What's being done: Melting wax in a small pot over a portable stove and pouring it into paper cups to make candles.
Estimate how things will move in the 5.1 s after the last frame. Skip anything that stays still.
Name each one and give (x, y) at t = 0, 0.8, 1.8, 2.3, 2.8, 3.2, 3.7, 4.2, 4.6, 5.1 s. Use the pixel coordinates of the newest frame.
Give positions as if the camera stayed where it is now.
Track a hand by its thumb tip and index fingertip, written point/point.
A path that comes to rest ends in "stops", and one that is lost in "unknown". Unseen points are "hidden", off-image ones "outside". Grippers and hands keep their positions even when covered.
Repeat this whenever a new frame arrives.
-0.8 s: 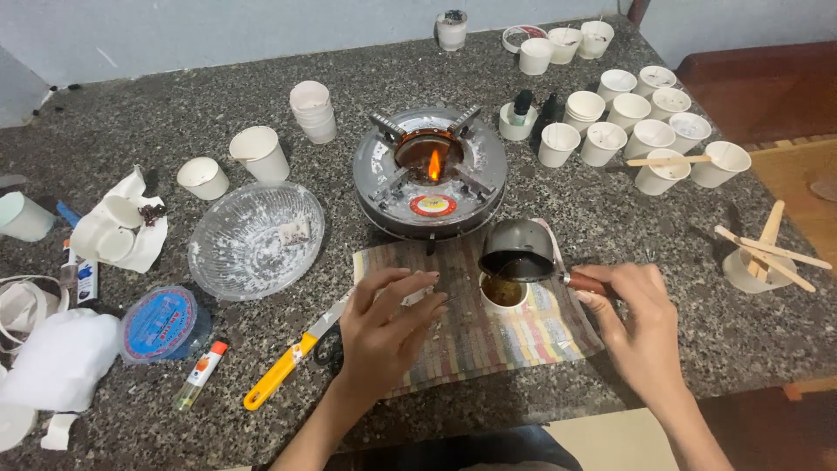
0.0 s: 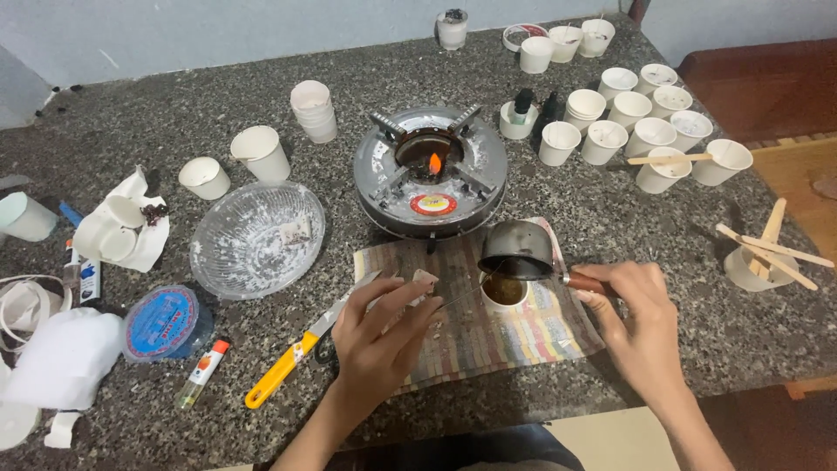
thin metal stirring rod: hidden (452, 304) (456, 301) (452, 306) (467, 318) (449, 316) (452, 307) (475, 309) (488, 309) (492, 317)
left hand: (436, 311)/(439, 302) (442, 314)/(441, 305) (436, 307)/(438, 305) (438, 313)/(441, 305) (440, 329)/(443, 322) (437, 318)/(441, 312) (435, 314)/(440, 308) (463, 327)/(459, 312) (471, 331)/(471, 313) (470, 344)/(469, 324)

